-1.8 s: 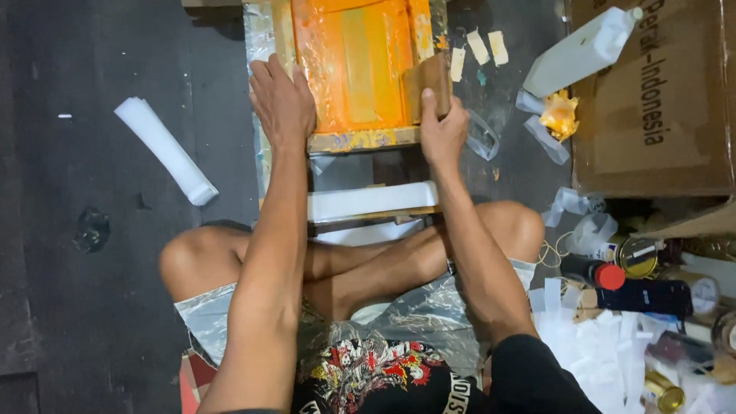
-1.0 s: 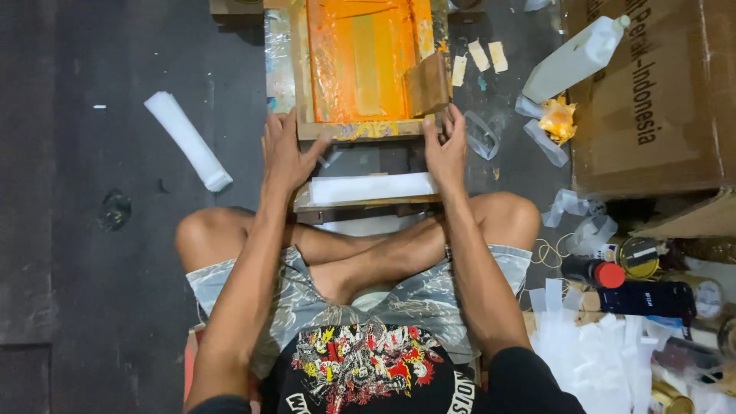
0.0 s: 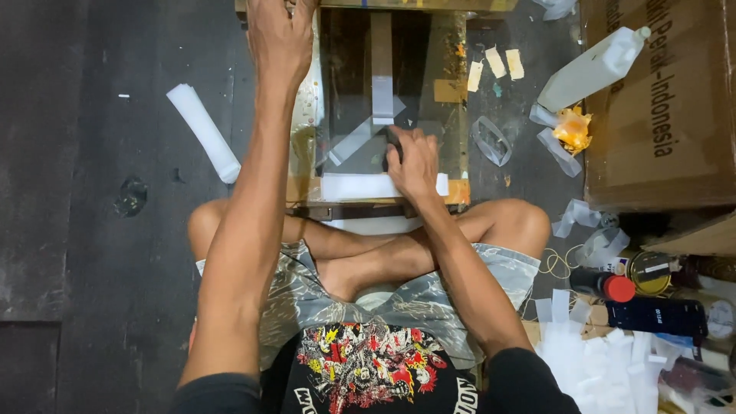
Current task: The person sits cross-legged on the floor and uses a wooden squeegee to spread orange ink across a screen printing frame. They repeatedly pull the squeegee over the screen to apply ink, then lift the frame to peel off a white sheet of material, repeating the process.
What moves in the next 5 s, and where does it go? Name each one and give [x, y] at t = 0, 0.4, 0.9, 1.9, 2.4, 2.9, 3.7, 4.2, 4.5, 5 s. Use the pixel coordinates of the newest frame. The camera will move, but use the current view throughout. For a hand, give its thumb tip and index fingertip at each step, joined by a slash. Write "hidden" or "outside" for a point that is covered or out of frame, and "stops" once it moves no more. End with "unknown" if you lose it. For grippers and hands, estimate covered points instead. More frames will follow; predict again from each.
wooden screen printing frame with orange ink: [385, 2] [383, 3] [387, 39] [398, 46] stops
thin white strip: [382, 69] [379, 85] [422, 163] [231, 77] [178, 98] [212, 122] [211, 133] [212, 131] [186, 120] hidden
left hand: outside outside [329, 81]/[306, 51] [148, 109]/[177, 113] [190, 119]/[196, 116] [210, 143]/[211, 142] [215, 138]/[207, 135] [215, 138]/[206, 134] [191, 123]/[177, 108] [344, 192]/[332, 162]
right hand: [393, 147]/[391, 126] [382, 142]/[386, 129] [480, 152]/[470, 151] [271, 62]/[257, 58] [230, 124]/[217, 109] [228, 133]/[226, 134] [232, 145]/[224, 143] [233, 145]/[222, 143] [227, 117]/[223, 111] [382, 173]/[384, 159]

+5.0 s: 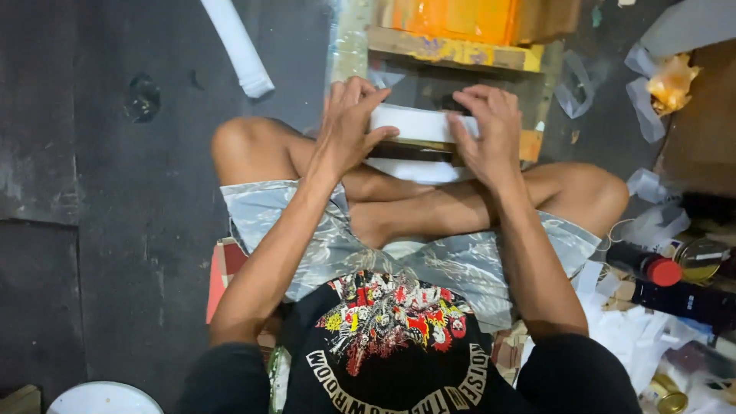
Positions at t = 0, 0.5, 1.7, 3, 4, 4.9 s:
wooden screen printing frame with orange ink: [460, 21] [460, 21] outside outside outside outside
thin white strip: hidden [449, 126] [481, 63] outside outside outside
left hand: [395, 130]/[388, 90] [414, 106]/[418, 115] outside outside outside outside
right hand: [451, 113]/[455, 95] [452, 123]/[459, 98] [524, 98]/[513, 81] [448, 87]/[459, 56] [436, 84]/[447, 50] [435, 80]/[448, 44]

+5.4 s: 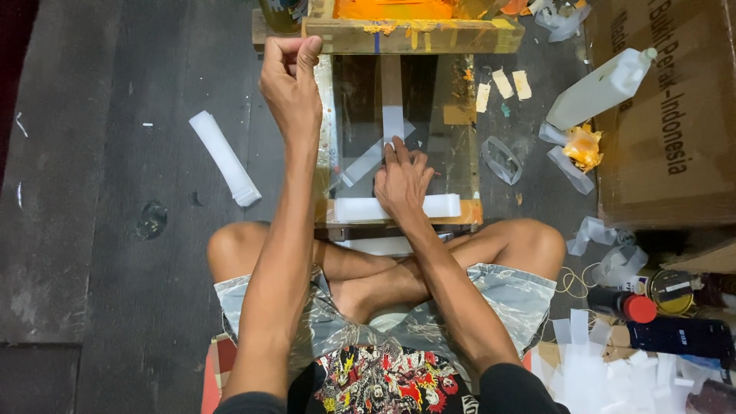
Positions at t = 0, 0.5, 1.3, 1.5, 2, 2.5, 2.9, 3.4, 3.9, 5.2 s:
wooden screen printing frame with orange ink: [408, 17] [409, 22] [393, 84] [395, 73] [393, 75] [394, 79] [394, 95] [391, 77] [395, 106] [391, 95]
wooden squeegee: [477, 6] [477, 6] [477, 6] [477, 6] [412, 60] [399, 76] [404, 131] [394, 51] [399, 135] [397, 126]
left hand: [315, 38]/[310, 53] [317, 43]/[311, 54] [333, 160]/[327, 162] [357, 149]/[325, 129] [349, 90]/[325, 76] [345, 91]/[328, 76] [341, 91]/[324, 74] [342, 92]/[326, 78] [342, 91]/[322, 73] [337, 85]/[320, 69]
right hand: [385, 172]/[388, 148] [395, 161]/[390, 143] [407, 186]/[392, 188] [463, 155]/[458, 144] [419, 77]/[415, 67] [398, 88]/[393, 82] [412, 149]/[398, 132] [399, 63]/[389, 52] [410, 149]/[395, 138] [415, 143]/[396, 130]

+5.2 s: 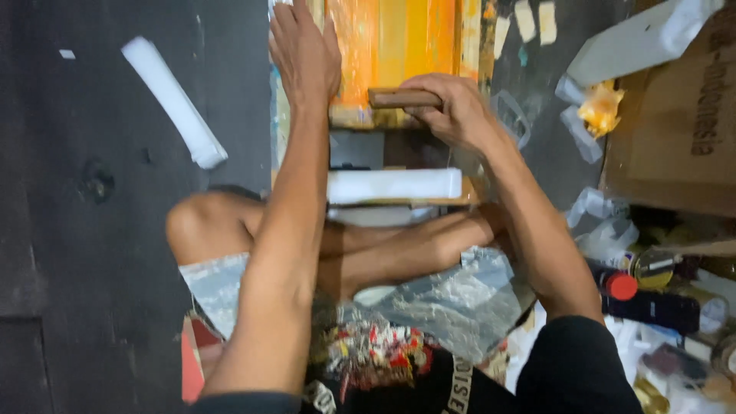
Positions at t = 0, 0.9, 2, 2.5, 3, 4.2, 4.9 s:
wooden screen printing frame with orange ink: [393, 37] [395, 45] [396, 53] [391, 3] [394, 45] [394, 38] [394, 6]
wooden squeegee: [405, 99] [405, 109] [405, 110] outside [403, 102] [404, 111] outside
right hand: [420, 108]/[398, 90] [421, 119]/[400, 96] [430, 123]/[405, 96] outside [415, 106]/[400, 86] [414, 114]/[401, 100] [410, 10]/outside

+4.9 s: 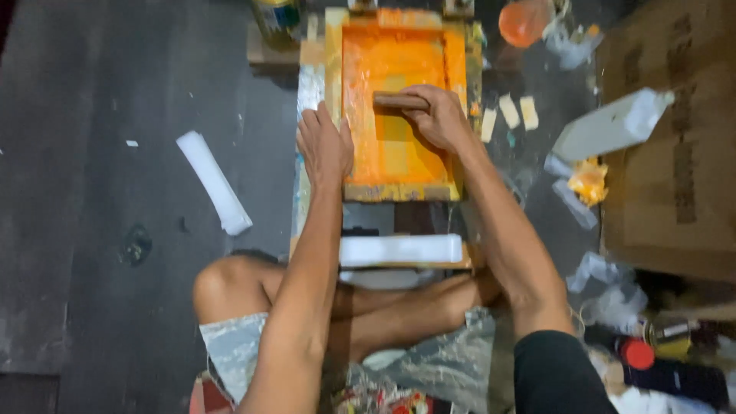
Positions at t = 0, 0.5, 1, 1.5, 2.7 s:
wooden screen printing frame with orange ink: [397, 106] [398, 135] [395, 104] [398, 137] [398, 127]
wooden squeegee: [401, 102] [405, 184] [400, 93] [406, 182] [404, 181]
right hand: [410, 109]/[396, 96] [417, 193]/[400, 176] [409, 100]/[397, 84] [419, 188]/[403, 169] [419, 187]/[400, 172]

